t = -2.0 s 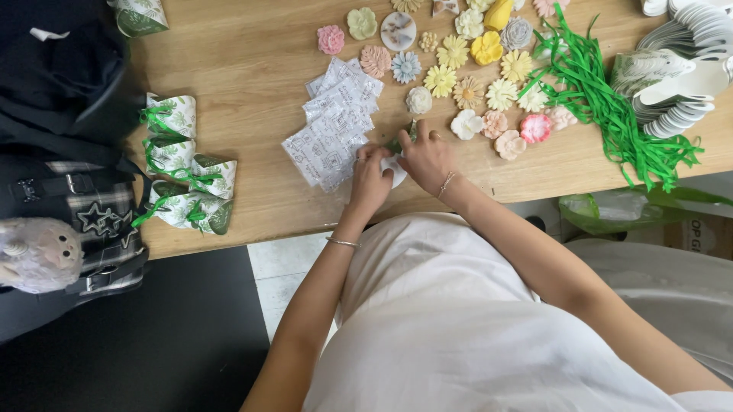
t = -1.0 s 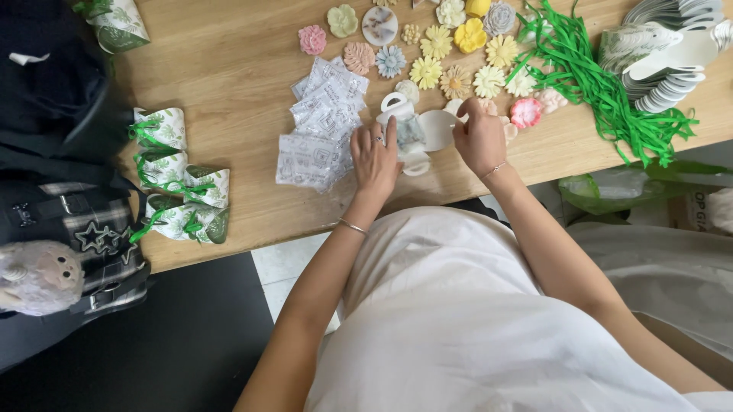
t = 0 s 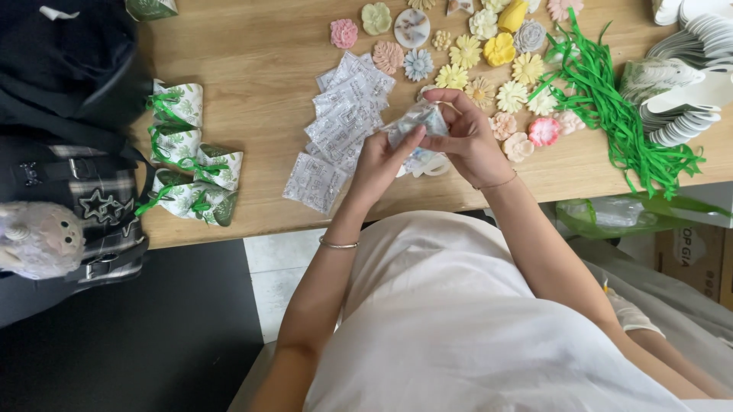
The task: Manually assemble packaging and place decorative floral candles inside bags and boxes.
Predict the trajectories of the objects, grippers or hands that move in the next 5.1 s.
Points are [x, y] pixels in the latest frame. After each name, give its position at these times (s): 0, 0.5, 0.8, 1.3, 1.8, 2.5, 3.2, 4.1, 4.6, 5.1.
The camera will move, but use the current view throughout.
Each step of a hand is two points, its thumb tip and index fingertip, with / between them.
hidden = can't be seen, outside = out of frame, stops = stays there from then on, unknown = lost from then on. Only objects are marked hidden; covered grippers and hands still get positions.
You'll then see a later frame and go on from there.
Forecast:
printed clear plastic bag: [415, 124] [409, 142] [410, 142] [410, 141] [418, 152] [371, 119] [405, 135] [303, 139] [309, 133] [309, 142]
blue star candle: [415, 126] [411, 151] [412, 150] [408, 150] [418, 162] [354, 120] [400, 135] [436, 83] [451, 98] [433, 101]
left hand: [416, 141]/[410, 148] [404, 142]/[390, 88] [406, 143]/[389, 84] [402, 138]/[389, 80] [410, 153]/[394, 95] [361, 112]/[342, 94] [398, 119]/[388, 103] [260, 133]/[259, 129] [266, 122]/[265, 117] [269, 127]/[267, 125]
right hand: [426, 143]/[427, 96] [443, 126]/[430, 93] [436, 127]/[431, 114] [444, 124]/[458, 121] [430, 132]/[432, 121] [424, 130]/[425, 125] [421, 132]/[405, 125] [449, 68]/[424, 65] [458, 51]/[403, 63] [422, 62]/[400, 96]

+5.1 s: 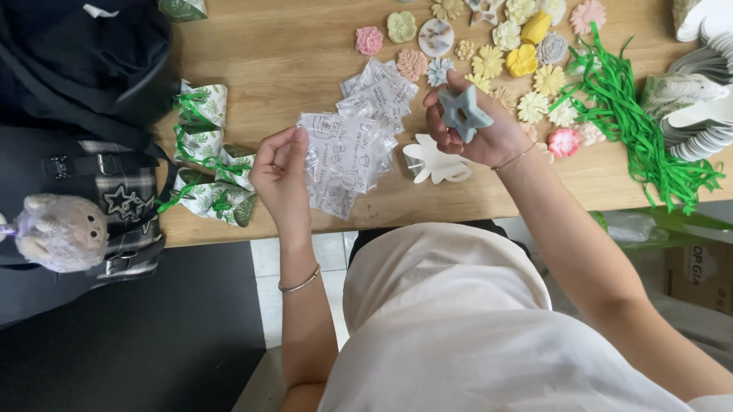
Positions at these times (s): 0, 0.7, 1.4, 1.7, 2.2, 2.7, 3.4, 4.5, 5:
printed clear plastic bag: [339, 151] [282, 144] [332, 73] [367, 96] [405, 126] [449, 128] [451, 198] [418, 162] [401, 138]
blue star candle: [463, 113] outside [367, 7] stops
left hand: [301, 135]/[299, 133] [258, 162]/[252, 146] [293, 114]/[292, 104] [316, 125]/[315, 113] [395, 98]/[398, 100] [448, 110]/[435, 99] [441, 183]/[430, 152] [398, 149]/[391, 152] [371, 120]/[373, 131]
right hand: [456, 74]/[432, 108] outside outside [406, 65]/[402, 63] [440, 99]/[433, 88] [501, 80]/[492, 75] [465, 149]/[456, 139] [422, 150]/[421, 145] [452, 120]/[456, 133]

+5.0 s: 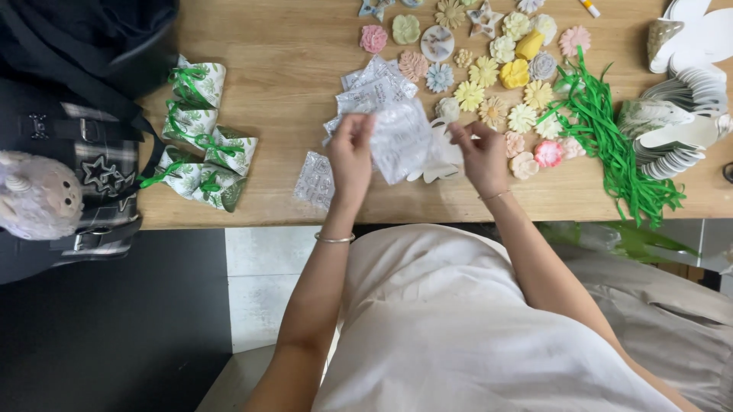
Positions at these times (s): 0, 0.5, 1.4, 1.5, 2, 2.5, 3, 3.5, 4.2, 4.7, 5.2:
green and white paper gift box: [440, 154] [447, 151] [637, 85] [719, 95] outside outside [665, 132] [670, 140] stops
printed clear plastic bag: [400, 140] [380, 106] [382, 123] [382, 123] [382, 123] [382, 123] [382, 123] [382, 123] [382, 123] [382, 123] hidden
green and white paper gift box: [200, 84] [200, 84] [200, 84] [200, 84] [200, 84] [200, 84] [200, 84] [200, 84] [187, 115] [320, 117] [436, 155]
green ribbon: [186, 81] [186, 81] [186, 81] [186, 81] [186, 81] [186, 81] [186, 81] [186, 81] [253, 103] [314, 124] [448, 140]
printed clear plastic bag: [314, 180] [314, 180] [392, 131] [405, 119] [399, 158] [399, 158] [399, 158] [399, 158] [399, 158] hidden hidden
left hand: [375, 118]/[376, 130] [368, 114]/[349, 88] [384, 135]/[371, 111] [398, 124]/[396, 91] [527, 131]/[531, 92] [691, 153]/outside [644, 201]/[686, 170] [451, 168]/[453, 159] [168, 104]/[169, 85] [309, 101]/[293, 96] [448, 165]/[447, 130]
right hand: [452, 126]/[454, 139] [449, 198]/[434, 168] [587, 179]/[583, 144] [640, 173]/[651, 142] outside [690, 180]/[707, 173] [680, 132]/[686, 128] [687, 127]/[691, 115] [388, 207]/[380, 197] [371, 190]/[373, 143] [449, 149]/[461, 137]

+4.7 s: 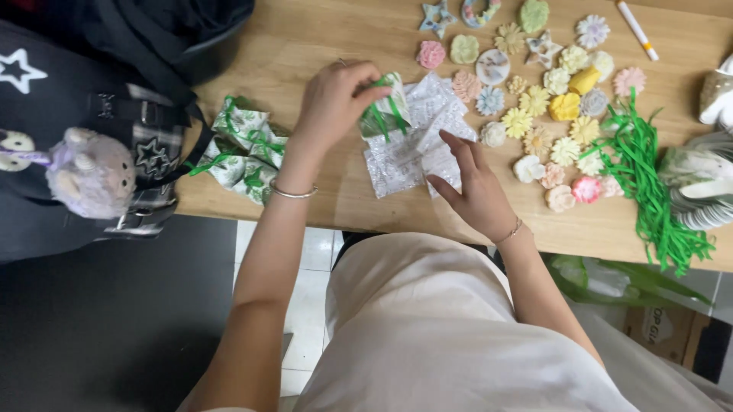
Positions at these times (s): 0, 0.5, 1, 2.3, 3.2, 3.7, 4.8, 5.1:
green and white paper gift box: [385, 106] [486, 158] [501, 157] [506, 162] [505, 158] [512, 160] [479, 170] [508, 168]
green ribbon: [385, 111] [503, 144] [521, 150] [522, 125] [519, 129] [519, 129] [625, 189] [696, 196]
left hand: [385, 89]/[371, 82] [508, 167]/[512, 133] [513, 155]/[515, 134] [514, 138]/[502, 124] [521, 144]/[504, 120] [528, 147]/[509, 125] [488, 160]/[477, 140] [515, 173]/[513, 164]
right hand: [431, 181]/[441, 136] [507, 153]/[519, 143] [574, 135]/[563, 143] [529, 144]/[541, 140] [530, 146]/[543, 141] [533, 148]/[545, 143] [701, 200]/[696, 197] outside

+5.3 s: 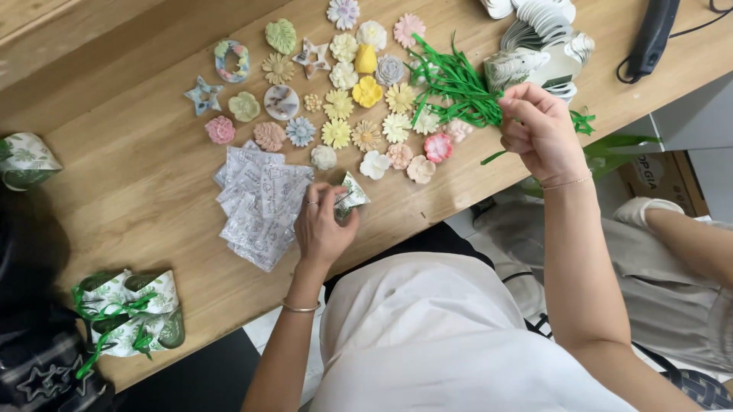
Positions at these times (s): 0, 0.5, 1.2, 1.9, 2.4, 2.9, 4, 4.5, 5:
green and white paper gift box: [348, 195] [363, 157] [354, 175] [346, 189] [352, 190] [347, 191] [347, 186] [345, 187] [341, 183]
green ribbon: [499, 132] [526, 90] hidden hidden hidden hidden hidden hidden hidden
left hand: [352, 208]/[345, 194] [485, 94]/[473, 91] [402, 147]/[398, 121] [346, 195]/[332, 193] [357, 194]/[354, 196] [350, 195]/[345, 193] [335, 192]/[332, 193] [338, 191]/[330, 189] [331, 207]/[323, 177]
right hand: [507, 102]/[510, 104] [558, 105]/[567, 97] [458, 137]/[462, 117] [361, 187]/[357, 172] [359, 192]/[351, 173] [344, 191]/[343, 177] [359, 183]/[365, 185] [361, 188]/[355, 182] [344, 201]/[356, 165]

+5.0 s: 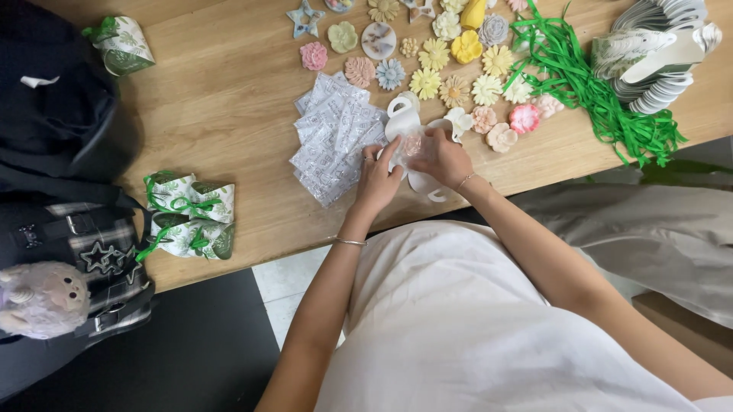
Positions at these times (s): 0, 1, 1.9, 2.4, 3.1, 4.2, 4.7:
green and white paper gift box: [415, 147] [433, 163] stops
printed clear plastic bag: [415, 147] [426, 112] [424, 104] [422, 132] [403, 115] [346, 152] [332, 158]
pale pink flower candle: [412, 145] [420, 114] [428, 117] [423, 137] [402, 123] [475, 72] [434, 93]
left hand: [398, 168]/[398, 137] [423, 113]/[415, 80] [405, 113]/[392, 92] [420, 128]/[412, 111] [395, 113]/[382, 96] [320, 145]/[328, 143] [308, 147]/[313, 145]
right hand: [410, 166]/[430, 133] [465, 112]/[464, 105] [459, 113]/[449, 93] [464, 109]/[456, 108] [449, 133]/[445, 116] [485, 69]/[466, 35] [457, 58]/[419, 60]

